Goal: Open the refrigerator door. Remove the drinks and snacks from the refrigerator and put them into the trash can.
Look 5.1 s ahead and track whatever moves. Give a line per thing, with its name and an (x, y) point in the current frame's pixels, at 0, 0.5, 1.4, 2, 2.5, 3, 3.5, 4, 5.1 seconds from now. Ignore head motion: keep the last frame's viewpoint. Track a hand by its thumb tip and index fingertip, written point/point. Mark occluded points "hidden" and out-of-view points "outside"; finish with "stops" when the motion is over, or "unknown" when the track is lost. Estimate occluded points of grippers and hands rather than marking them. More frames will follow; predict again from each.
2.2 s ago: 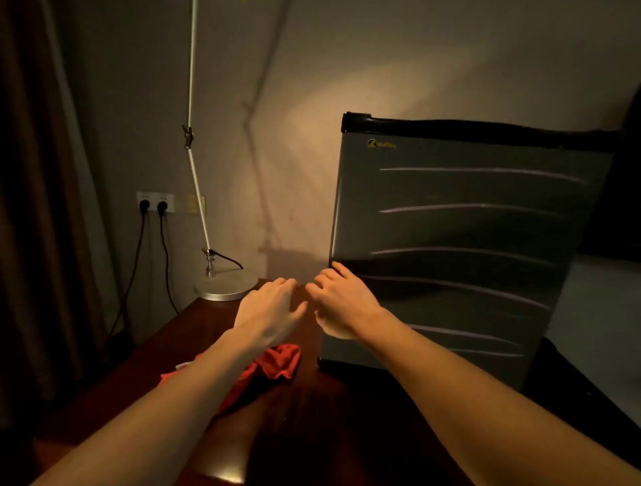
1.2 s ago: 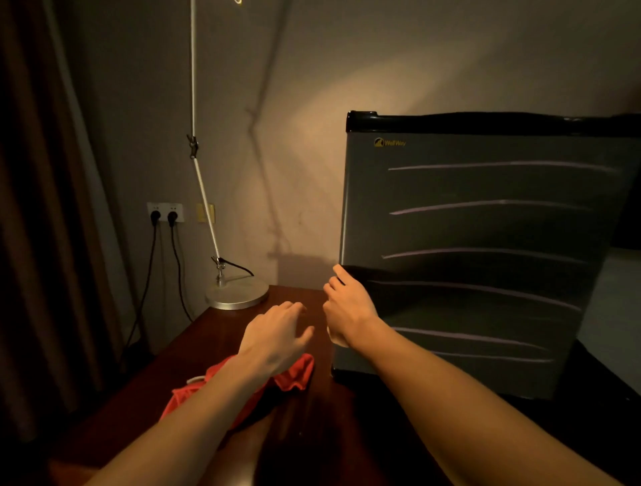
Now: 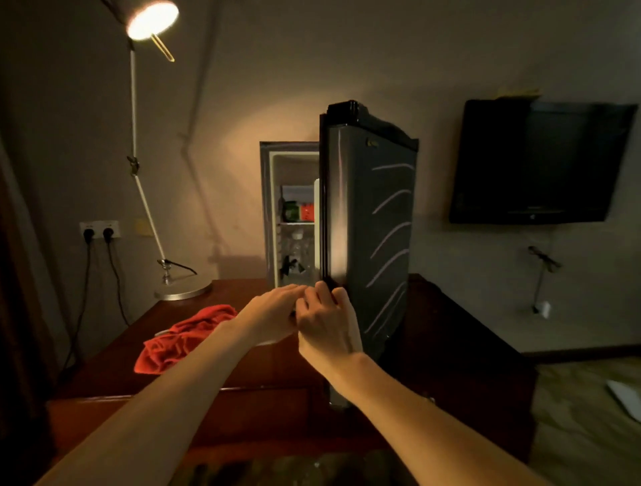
mini fridge door: (373, 240) (453, 228) (501, 239) (433, 232) stops
clear water bottle with pale label: hidden (298, 256) (298, 256) (298, 256) (298, 256) (298, 256) (302, 256) (304, 255) (236, 302)
clear water bottle with white picture label: hidden (321, 258) (321, 258) (321, 258) (321, 258) (321, 258) (320, 257) (322, 253) (278, 293)
left hand: (301, 312)/(313, 297) (414, 327)/(428, 321) (424, 325)/(424, 300) (401, 319)/(398, 297) (322, 296)/(316, 282) (314, 258)/(300, 244) (308, 249)/(299, 241) (314, 248)/(304, 235) (253, 291)/(235, 272)
right hand: (307, 336)/(307, 318) (429, 336)/(444, 318) (455, 333)/(459, 307) (435, 320)/(438, 305) (351, 283)/(354, 268) (319, 258)/(327, 246) (313, 251)/(316, 242) (310, 250)/(322, 238) (264, 293)/(280, 262)

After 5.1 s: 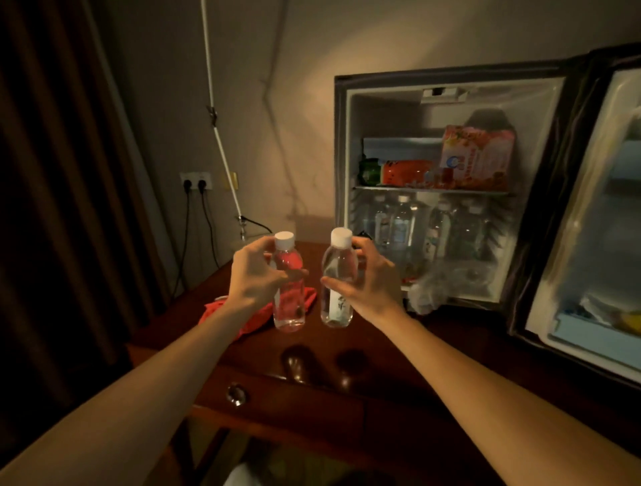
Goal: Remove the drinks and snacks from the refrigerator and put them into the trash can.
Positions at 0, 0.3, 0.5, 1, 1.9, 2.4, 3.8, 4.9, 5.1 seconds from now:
clear water bottle with pale label: (288, 284) (243, 306) (235, 310) (237, 293) stops
clear water bottle with white picture label: (339, 281) (284, 311) (275, 312) (276, 295) (270, 297) stops
crumpled clear plastic bag: (446, 286) (446, 286) (446, 286) (446, 286) (446, 286) (440, 308) (543, 389) outside outside
small orange snack packet: (411, 275) (411, 275) (411, 275) (411, 275) (411, 275) (411, 275) (501, 333) outside outside
left hand: (308, 274)/(290, 249) (264, 299)/(248, 271) (255, 299)/(239, 275) (253, 287)/(238, 260) (349, 321)/(339, 303) (408, 300)/(404, 277) (501, 343)/(494, 331) outside outside
right hand: (320, 280)/(344, 242) (260, 311)/(281, 274) (250, 312)/(272, 275) (253, 296)/(273, 261) (385, 333)/(392, 294) (461, 334)/(451, 285) (572, 381)/(554, 368) unknown

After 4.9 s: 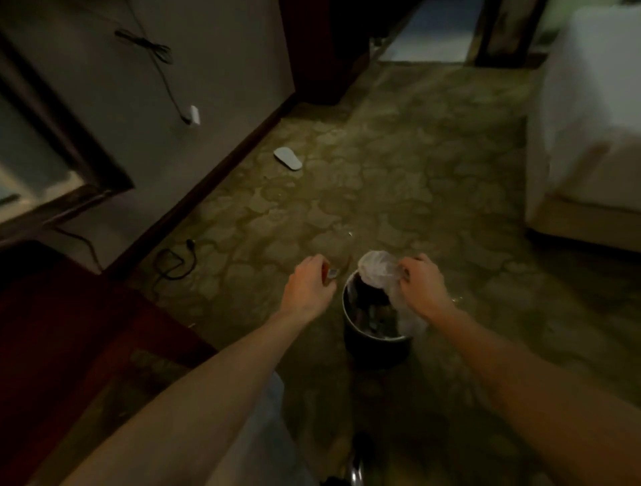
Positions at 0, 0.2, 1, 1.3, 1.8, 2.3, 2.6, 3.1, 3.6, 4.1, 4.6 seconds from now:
crumpled clear plastic bag: (389, 281) (401, 283) (363, 307) hidden hidden hidden hidden hidden hidden hidden hidden
small orange snack packet: (339, 271) (361, 278) hidden hidden hidden hidden hidden hidden hidden hidden hidden
left hand: (333, 281)/(329, 276) (357, 288)/(354, 282) (337, 288)/(329, 258) (271, 287)/(271, 256) outside unknown
right hand: (404, 277)/(396, 269) (405, 290)/(409, 277) (364, 287)/(368, 270) (289, 284)/(288, 257) outside outside unknown

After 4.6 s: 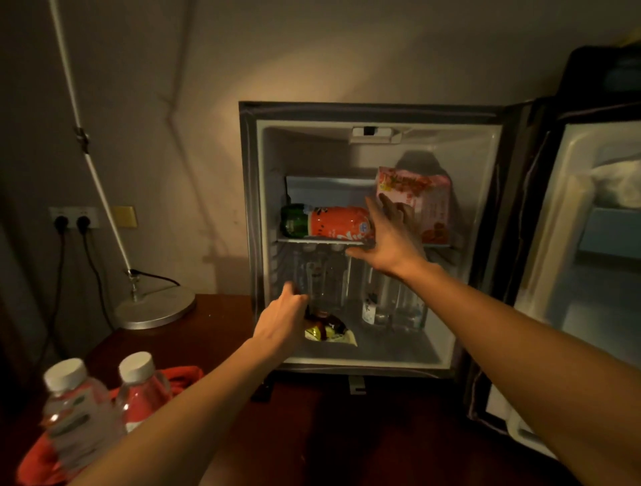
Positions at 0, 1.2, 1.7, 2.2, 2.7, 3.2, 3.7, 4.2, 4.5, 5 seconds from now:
black and green snack wrapper: (329, 329) (382, 353) outside outside outside outside outside stops
red and green drink bottle: (334, 222) (430, 322) outside outside hidden outside outside stops
left hand: (309, 321)/(307, 310) (367, 366)/(362, 355) outside outside outside outside outside outside outside outside
right hand: (346, 252)/(369, 195) (446, 361)/(472, 310) outside unknown

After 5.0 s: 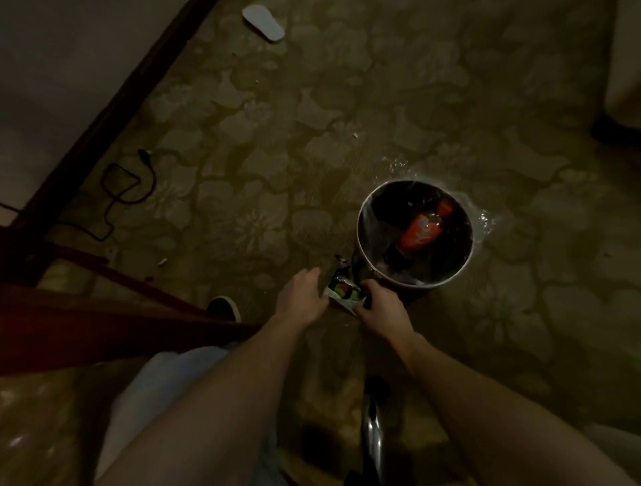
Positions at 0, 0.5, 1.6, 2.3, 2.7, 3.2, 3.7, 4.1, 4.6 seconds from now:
black and green snack wrapper: (345, 290) (345, 289) (317, 266) (397, 253) stops
left hand: (328, 296)/(322, 266) (331, 287)/(328, 274) (296, 258)/(299, 247) (377, 251)/(370, 226) (320, 247)/(307, 224) unknown
right hand: (356, 309)/(360, 284) (347, 303)/(362, 295) (340, 275)/(344, 263) (434, 256)/(442, 239) (384, 268)/(385, 221) unknown

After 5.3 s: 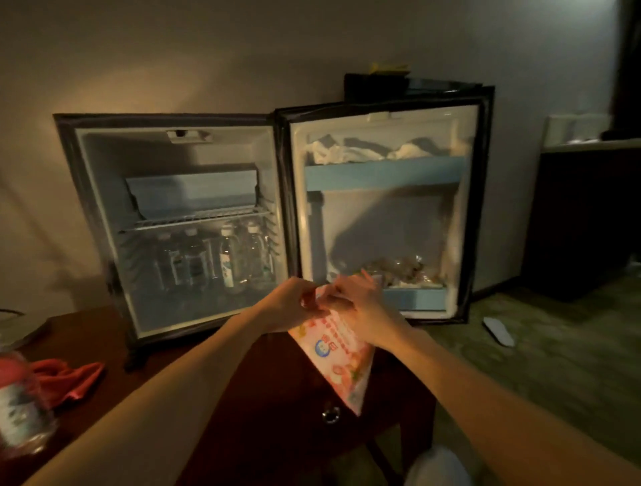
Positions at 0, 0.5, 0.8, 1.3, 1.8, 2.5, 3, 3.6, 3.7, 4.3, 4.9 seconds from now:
pink snack bag: (339, 346) (450, 350) (444, 338) (449, 348) (515, 422) outside outside outside outside outside outside
clear crinkled snack wrapper: (414, 271) (414, 271) (424, 274) (407, 262) (480, 346) outside outside outside outside hidden hidden
left hand: (323, 314)/(319, 313) (404, 277)/(410, 241) (418, 275)/(418, 249) (408, 263)/(410, 251) (475, 345)/(477, 333) outside outside outside outside (541, 444)/(529, 421) (410, 355)/(405, 336)
right hand: (323, 299)/(326, 293) (445, 310)/(448, 293) (447, 306)/(453, 280) (447, 298)/(449, 296) (525, 365)/(522, 361) outside outside outside outside (557, 460)/(556, 429) (413, 357)/(415, 326)

